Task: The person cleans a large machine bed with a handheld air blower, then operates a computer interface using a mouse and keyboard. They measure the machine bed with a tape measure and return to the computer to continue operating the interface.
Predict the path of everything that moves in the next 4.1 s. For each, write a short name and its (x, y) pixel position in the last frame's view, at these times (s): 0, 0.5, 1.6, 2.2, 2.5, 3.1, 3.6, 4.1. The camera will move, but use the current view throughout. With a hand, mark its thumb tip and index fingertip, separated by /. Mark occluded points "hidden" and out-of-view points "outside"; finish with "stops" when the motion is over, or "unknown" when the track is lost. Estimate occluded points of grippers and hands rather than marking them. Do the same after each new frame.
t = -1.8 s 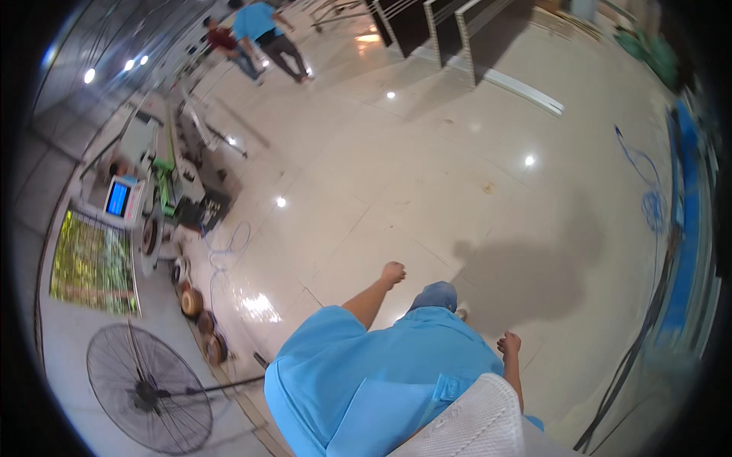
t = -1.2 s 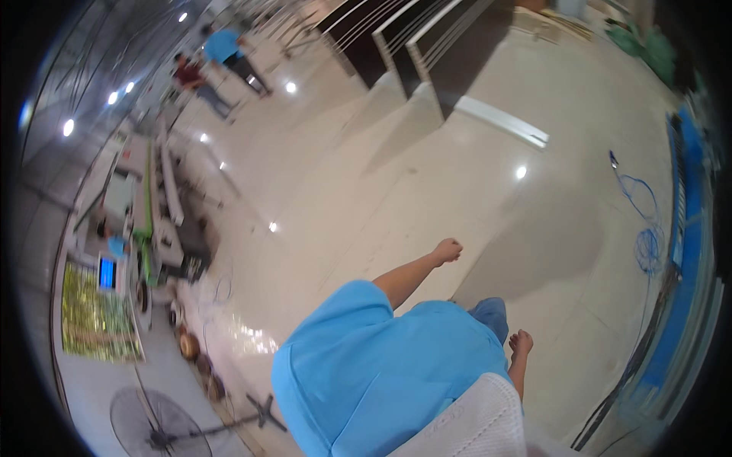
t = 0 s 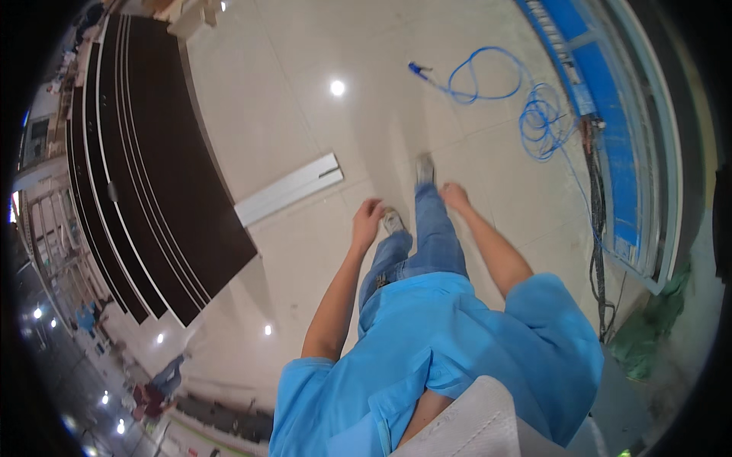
blue air blow gun: (417, 70) (412, 64) (504, 288) (456, 385) (466, 396) (473, 416) (484, 411) (505, 404)
blue air hose: (538, 118) (538, 118) (530, 147) (558, 254) (566, 288) (573, 329) (559, 390) (545, 405)
left hand: (380, 207)/(380, 203) (455, 157)/(457, 150) (323, 237)/(316, 241) (508, 296)/(505, 293) (491, 374)/(493, 367) (492, 384)/(492, 379) (510, 382)/(511, 375) (495, 409)/(495, 405)
right hand: (438, 191)/(443, 190) (420, 86)/(426, 80) (498, 275)/(486, 268) (450, 371)/(449, 366) (455, 383)/(458, 379) (461, 408)/(464, 404) (476, 405)/(475, 401) (497, 397)/(497, 394)

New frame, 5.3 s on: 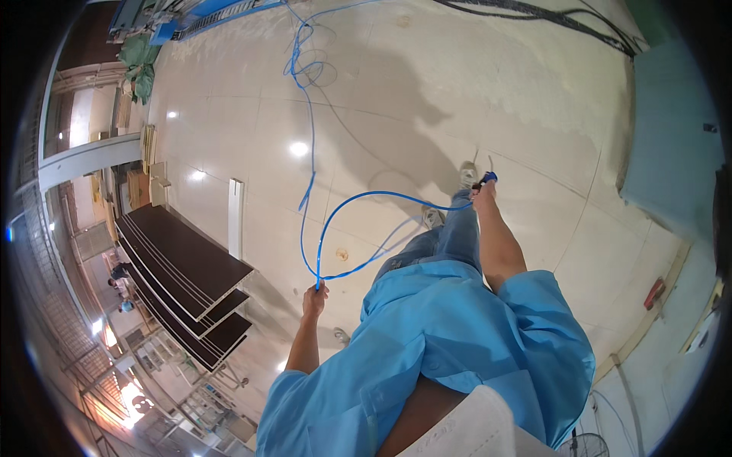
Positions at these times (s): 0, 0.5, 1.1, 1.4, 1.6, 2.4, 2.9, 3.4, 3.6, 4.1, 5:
blue air blow gun: (487, 179) (428, 124) outside outside outside outside outside outside hidden hidden outside
blue air hose: (310, 189) (308, 138) (270, 33) (265, 23) (265, 12) outside (269, 0) outside outside outside outside
left hand: (321, 281)/(325, 293) (279, 231)/(283, 243) (314, 132)/(319, 147) (285, 96)/(290, 110) (279, 75)/(283, 88) (297, 42)/(299, 55) (303, 43)/(304, 47) outside outside outside unknown
right hand: (490, 180)/(475, 185) (437, 115)/(427, 127) outside outside outside outside outside outside unknown

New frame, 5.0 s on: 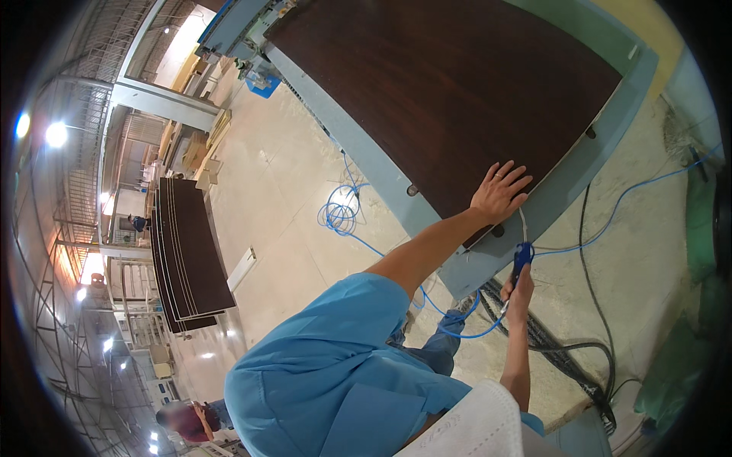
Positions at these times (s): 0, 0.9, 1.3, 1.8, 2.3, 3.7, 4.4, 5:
blue air blow gun: (522, 258) (627, 158) (618, 133) (534, 245) (492, 305) (252, 123) (247, 107) (259, 58)
blue air hose: (341, 214) (372, 197) (358, 195) (339, 210) (312, 224) (261, 208) (237, 165) (245, 99)
right hand: (530, 265)/(514, 280) (633, 160)/(618, 165) (624, 136)/(613, 146) (543, 248)/(525, 264) (500, 305)/(490, 322) (251, 123)/(253, 129) (247, 105)/(246, 111) (259, 57)/(258, 61)

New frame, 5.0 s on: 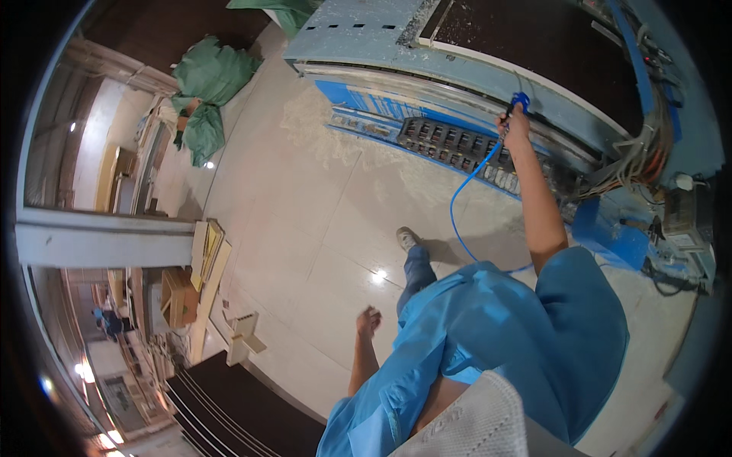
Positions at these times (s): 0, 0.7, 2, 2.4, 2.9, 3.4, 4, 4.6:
blue air blow gun: (517, 106) (542, 114) (438, 57) (457, 24) (452, 11) (452, 9) (444, 59) (411, 57)
blue air hose: (454, 211) (533, 193) (481, 126) (439, 136) (423, 130) (425, 127) (416, 124) (454, 136)
narrow dark brown panel strip: (432, 22) (432, 22) (382, 14) (342, 39) (260, 66) (311, 75) stops
left hand: (366, 303)/(372, 304) (413, 52)/(412, 53) (368, 46)/(369, 54) (325, 100)/(322, 102) (263, 116)/(255, 121) (276, 96)/(268, 88) (316, 150)/(316, 154) (306, 124)/(308, 126)
right hand: (519, 105)/(506, 113) (548, 118)/(528, 112) (431, 60)/(448, 67) (451, 28)/(467, 30) (446, 13)/(463, 15) (446, 14)/(462, 17) (442, 58)/(457, 77) (401, 57)/(415, 71)

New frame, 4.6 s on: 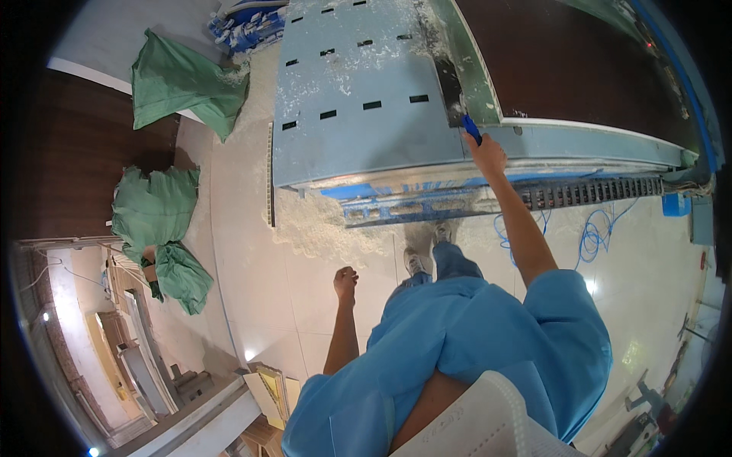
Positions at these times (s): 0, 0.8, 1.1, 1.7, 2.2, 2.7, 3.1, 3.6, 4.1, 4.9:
blue air blow gun: (471, 128) (423, 27) outside (410, 8) (412, 77) (345, 172) (378, 128) (355, 30) (398, 1) outside
blue air hose: (591, 238) (508, 192) (573, 147) (422, 62) (448, 169) (410, 223) (408, 226) (335, 72) (385, 96) (408, 83)
left hand: (350, 265)/(349, 264) (356, 132)/(339, 125) (357, 135)/(340, 128) (360, 139)/(341, 129) (365, 133)/(345, 126) (278, 186)/(268, 176) (259, 176)/(257, 166) (290, 62)/(290, 57) (311, 45)/(309, 34) (309, 47)/(309, 37)
right hand: (462, 134)/(479, 146) (420, 33)/(437, 34) (419, 2)/(435, 5) (416, 2)/(404, 12) (418, 69)/(417, 90) (355, 162)/(351, 187) (390, 123)/(364, 121) (363, 29)/(343, 30) (406, 1)/outside outside

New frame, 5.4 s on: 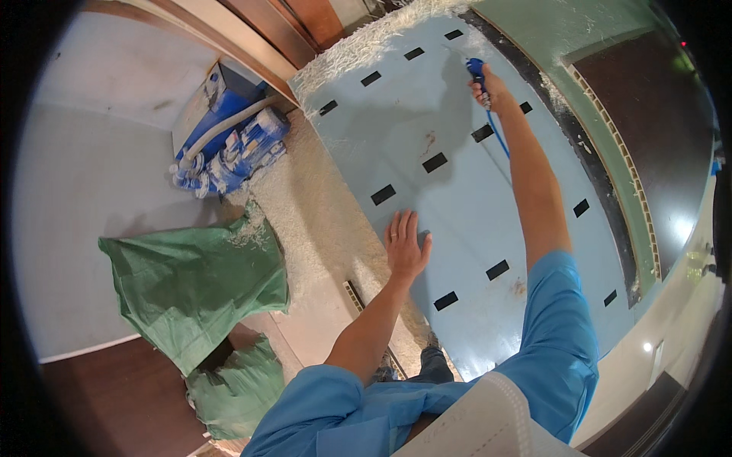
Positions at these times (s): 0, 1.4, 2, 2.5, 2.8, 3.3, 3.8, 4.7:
blue air blow gun: (477, 73) (626, 397) (636, 406) (627, 417) (613, 417) (682, 346) (708, 293) hidden
blue air hose: (500, 137) (576, 420) (611, 420) (647, 367) (667, 331) (704, 287) hidden hidden
left hand: (428, 235)/(414, 213) (424, 425)/(419, 422) (595, 413)/(595, 404) (626, 384)/(625, 379) (656, 344)/(656, 339) (693, 316)/(692, 315) unknown
right hand: (486, 62)/(471, 82) (626, 399)/(609, 400) (639, 406)/(626, 411) (630, 412)/(623, 419) (617, 412)/(610, 419) (683, 345)/(680, 349) (710, 290)/(707, 295) unknown

